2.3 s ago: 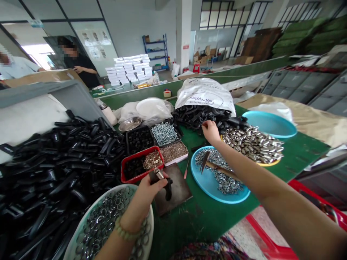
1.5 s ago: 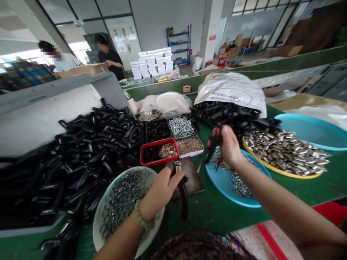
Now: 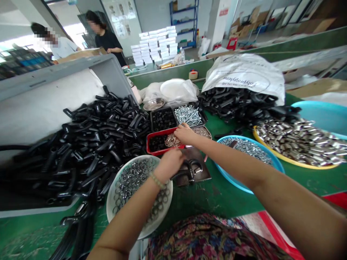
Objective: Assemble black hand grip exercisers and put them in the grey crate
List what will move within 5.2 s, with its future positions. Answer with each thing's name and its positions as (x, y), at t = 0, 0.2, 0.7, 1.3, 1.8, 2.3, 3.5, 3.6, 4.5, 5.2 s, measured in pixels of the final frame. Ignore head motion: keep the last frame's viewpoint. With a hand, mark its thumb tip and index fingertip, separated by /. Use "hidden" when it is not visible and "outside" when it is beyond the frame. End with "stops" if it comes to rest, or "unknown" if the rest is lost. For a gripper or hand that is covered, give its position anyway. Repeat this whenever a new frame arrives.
wooden-handled hammer: (234, 145) (234, 145) (234, 145) (239, 154) (221, 155) (215, 154) (244, 151) (244, 151) (244, 151) (244, 157)
black grip handle with spring: (183, 175) (183, 175) (183, 175) (192, 168) (192, 167) (192, 167) (185, 170) (185, 170) (186, 164) (186, 162)
black curved grip lever: (191, 163) (191, 163) (191, 163) (195, 158) (195, 158) (193, 158) (197, 175) (197, 175) (197, 179) (198, 173)
left hand: (183, 156)/(183, 157) (171, 138)/(172, 138) (176, 137)/(176, 133) (189, 159)/(192, 149) (191, 172)/(191, 164) (189, 171)/(191, 162) (195, 131)/(194, 133) (194, 130)/(194, 133) (191, 166)/(190, 165) (188, 173)/(188, 174)
right hand: (178, 136)/(176, 137) (184, 138)/(181, 138) (201, 162)/(202, 164) (234, 154)/(236, 149) (218, 161)/(215, 156) (216, 158)/(215, 154) (200, 140)/(198, 141) (199, 150)/(197, 152) (199, 160)/(193, 160) (246, 161)/(245, 154)

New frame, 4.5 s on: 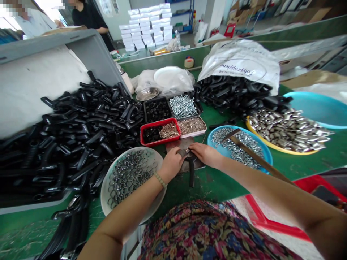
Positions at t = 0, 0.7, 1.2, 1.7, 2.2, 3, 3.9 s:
wooden-handled hammer: (255, 157) (237, 145) (194, 141) (192, 145) (214, 144) (217, 149) (202, 153)
black curved grip lever: (191, 168) (192, 163) stops
left hand: (185, 156)/(184, 156) (183, 163)/(183, 164) (182, 163)/(182, 163) (182, 160)/(179, 156) (189, 124)/(188, 126) (187, 152)/(186, 153) (184, 162)/(184, 153)
right hand: (193, 151)/(187, 151) (238, 149)/(237, 143) (200, 149)/(195, 139) (200, 153)/(195, 143) (215, 151)/(212, 142) (215, 155)/(210, 147) (206, 162)/(202, 152)

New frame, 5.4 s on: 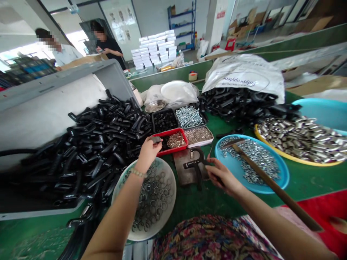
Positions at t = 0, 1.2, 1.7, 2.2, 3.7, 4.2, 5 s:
black grip handle with spring: (194, 166) (194, 176) (49, 248) (71, 231) hidden hidden hidden
black curved grip lever: (205, 161) (193, 169) (61, 245) (85, 235) hidden hidden hidden
black adjustment knob: hidden hidden hidden hidden (187, 170) (186, 179) (192, 175)
left hand: (163, 144)/(164, 142) (195, 182)/(196, 182) (45, 250)/(44, 259) (74, 225)/(67, 230) (191, 172)/(189, 166) (194, 184)/(193, 176) (157, 165)/(157, 164)
right hand: (207, 165)/(207, 163) (199, 182)/(194, 173) unknown

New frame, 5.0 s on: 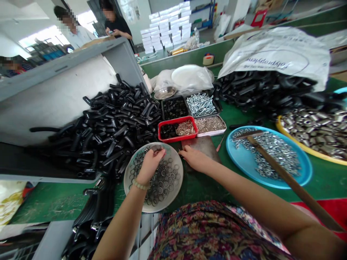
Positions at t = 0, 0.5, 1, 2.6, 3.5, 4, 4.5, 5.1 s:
black grip handle with spring: hidden hidden hidden hidden (179, 154) (188, 157) (186, 165) (188, 160)
black adjustment knob: (200, 162) (205, 160) (279, 156) (223, 165) (208, 171) (219, 168) (223, 167) (217, 173)
silver bolt: (198, 158) (199, 154) (272, 150) (215, 160) (199, 164) (210, 161) (214, 161) (209, 166)
left hand: (165, 150)/(165, 150) (199, 155)/(194, 147) (243, 146)/(246, 148) (212, 156)/(219, 149) (180, 159)/(183, 142) (196, 145)/(199, 146) (198, 158)/(204, 156) (195, 151)/(200, 146)
right hand: (183, 156)/(179, 157) (210, 166)/(201, 155) (283, 157)/(279, 152) (223, 164)/(219, 161) (215, 171)/(205, 168) (223, 169)/(215, 167) (227, 168)/(219, 166) (222, 175)/(212, 173)

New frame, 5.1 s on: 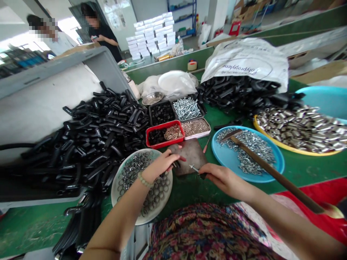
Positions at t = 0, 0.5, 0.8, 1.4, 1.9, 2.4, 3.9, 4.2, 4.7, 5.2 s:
wooden-handled hammer: (267, 168) (267, 168) (267, 168) (267, 168) (267, 168) (267, 168) (267, 168) (267, 168) (267, 168) (199, 147)
black grip handle with spring: (173, 165) (175, 166) (176, 166) (184, 165) (188, 167) (186, 166) (189, 158) stops
black adjustment knob: (203, 176) (200, 167) (204, 170) (202, 170) (202, 171) (200, 170) hidden hidden hidden hidden
silver bolt: (195, 169) (195, 161) (198, 165) (197, 166) hidden hidden hidden hidden hidden hidden
left hand: (179, 157)/(186, 151) (186, 156)/(183, 152) (183, 155)/(184, 153) (195, 163)/(187, 156) (200, 174)/(191, 160) (195, 170)/(188, 157) (190, 163)/(188, 152) (190, 163)/(187, 150) (190, 164)/(187, 152) (189, 164)/(186, 149)
right hand: (207, 177)/(198, 176) (207, 172)/(196, 168) (208, 173)/(200, 169) (204, 171)/(200, 168) (205, 171)/(204, 167) (202, 171)/(198, 165) (191, 148)/(191, 150) (190, 149)/(190, 151) (208, 146)/(209, 139) (204, 152)/(200, 147)

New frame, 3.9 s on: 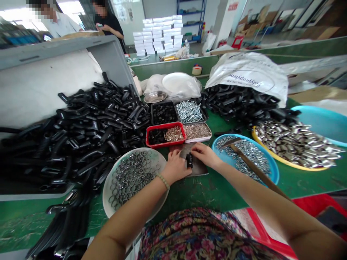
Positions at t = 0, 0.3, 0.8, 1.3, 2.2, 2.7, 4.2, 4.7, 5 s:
wooden-handled hammer: (254, 167) (254, 167) (254, 167) (206, 152) (206, 154) (282, 161) stops
black grip handle with spring: (189, 161) (188, 161) (190, 160) (189, 160) (188, 160) (192, 156) (190, 161) (191, 163) (195, 164)
silver coil spring: hidden hidden hidden hidden hidden hidden (210, 156) (198, 160) (207, 162)
left hand: (189, 167)/(188, 155) (189, 167)/(188, 153) (189, 167)/(188, 156) (189, 167)/(186, 152) (188, 166)/(187, 153) (187, 145)/(192, 145) (197, 164)/(188, 151) (202, 167)/(194, 152) (205, 167)/(202, 159)
right hand: (192, 151)/(192, 154) (191, 152)/(190, 155) (209, 152)/(210, 145) (207, 157)/(202, 151) (205, 157)/(202, 152) unknown

